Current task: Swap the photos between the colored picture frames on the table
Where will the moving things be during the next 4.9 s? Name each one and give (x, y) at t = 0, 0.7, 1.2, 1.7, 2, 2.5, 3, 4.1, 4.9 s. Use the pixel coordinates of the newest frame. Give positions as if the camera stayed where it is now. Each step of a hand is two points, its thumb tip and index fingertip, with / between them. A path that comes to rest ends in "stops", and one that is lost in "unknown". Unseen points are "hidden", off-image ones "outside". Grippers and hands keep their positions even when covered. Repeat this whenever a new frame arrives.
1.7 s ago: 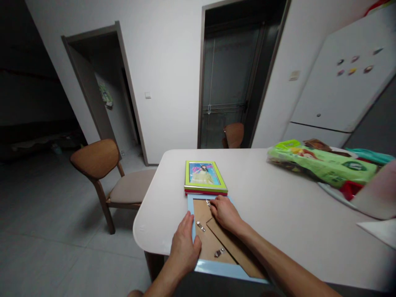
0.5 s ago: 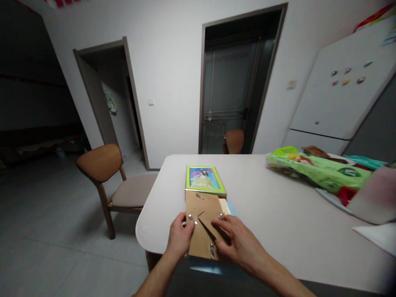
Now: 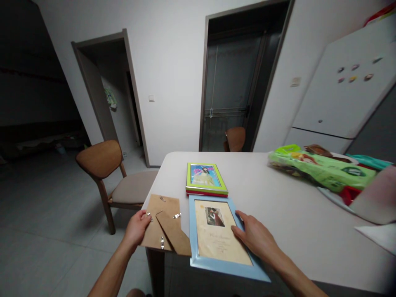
light blue picture frame: (219, 233) (227, 232) (227, 233) (223, 230) stops
brown backing board with stand: (163, 224) (166, 221) (166, 221) (166, 221) (166, 221) (166, 221) (166, 221) (166, 221) (181, 222)
pink portrait photo with cream paper back: (219, 231) (226, 229) (191, 222) (193, 226) (191, 221) (216, 218) (230, 227) (222, 230) (227, 231)
left hand: (153, 215)/(153, 213) (246, 272)/(233, 231) (179, 235)/(176, 220) (181, 246)/(179, 230) (199, 254)/(202, 224) (202, 223)/(197, 209) (214, 256)/(210, 230) (216, 255)/(218, 242) (171, 250)/(172, 229)
right hand: (237, 223)/(237, 211) (244, 219)/(247, 203) (246, 220)/(247, 210) (228, 221)/(227, 208) (204, 215)/(200, 202) (229, 213)/(225, 200) (239, 218)/(235, 205) (234, 223)/(230, 207) (197, 246)/(187, 223)

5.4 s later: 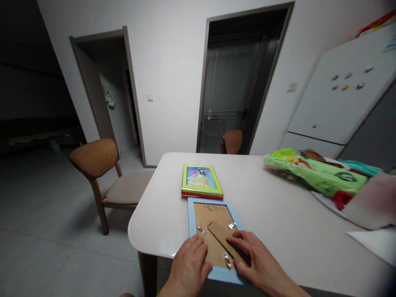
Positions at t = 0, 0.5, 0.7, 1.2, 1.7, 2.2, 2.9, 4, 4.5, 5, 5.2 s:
light blue picture frame: (218, 234) (219, 233) (220, 232) (219, 235) (218, 232) (216, 234) (215, 234) (244, 226) (279, 219) (274, 217) (280, 224)
brown backing board with stand: (217, 233) (217, 234) (217, 233) (218, 235) (216, 231) (215, 230) (214, 235) (247, 224) hidden hidden hidden
left hand: (208, 265)/(211, 249) (220, 288)/(215, 256) (220, 286)/(214, 259) (220, 286)/(213, 259) (219, 285)/(211, 260) (218, 288)/(210, 262) (218, 291)/(211, 260) (258, 283)/(250, 265) (275, 249)/(261, 216) (262, 241)/(255, 223) (238, 220)/(230, 208)
right hand: (238, 259)/(225, 241) (235, 230)/(228, 226) (233, 226)/(228, 228) (235, 233)/(228, 229) (220, 258)/(216, 260) (219, 250)/(208, 244) (209, 212)/(207, 212) (255, 237)/(239, 231) (307, 220)/(301, 207) (302, 214)/(304, 209) (251, 199)/(251, 192)

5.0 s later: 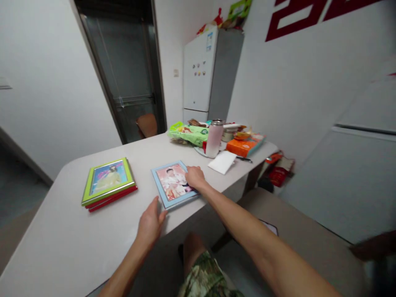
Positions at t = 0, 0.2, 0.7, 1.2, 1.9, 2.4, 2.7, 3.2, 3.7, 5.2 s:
lime green picture frame: (109, 179) (109, 179) (109, 187) (114, 214) (122, 247) (124, 245) (124, 242) stops
brown backing board with stand: hidden hidden hidden hidden (117, 249) (120, 248) (120, 245) (122, 240) (118, 240) (126, 238)
left hand: (164, 211)/(160, 199) (143, 207)/(139, 199) (98, 213)/(102, 207) (98, 256)/(92, 233) (145, 268)/(150, 254) (93, 274)/(84, 248) (95, 272)/(85, 247) (91, 269)/(87, 243) (92, 265)/(89, 241) (97, 266)/(92, 240)
right hand: (185, 173)/(186, 168) (151, 181)/(151, 174) (113, 202)/(113, 199) (108, 217)/(117, 193) (144, 230)/(139, 216) (135, 225)/(133, 226) (130, 227)/(127, 227) (137, 218)/(134, 221) (95, 255)/(100, 254) (114, 218)/(115, 218)

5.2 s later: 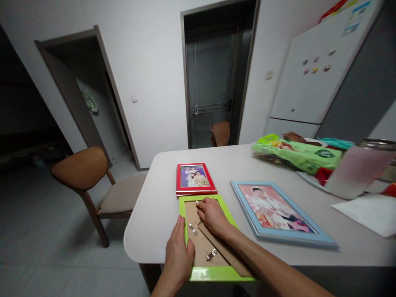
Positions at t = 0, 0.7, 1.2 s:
lime green picture frame: (209, 233) (210, 235) (215, 239)
brown backing board with stand: (209, 233) (209, 233) (205, 224)
left hand: (187, 242)/(183, 218) (188, 241)/(183, 218) (195, 227)/(191, 214)
right hand: (198, 209)/(196, 208) (209, 234)/(208, 226) (214, 231)/(209, 224)

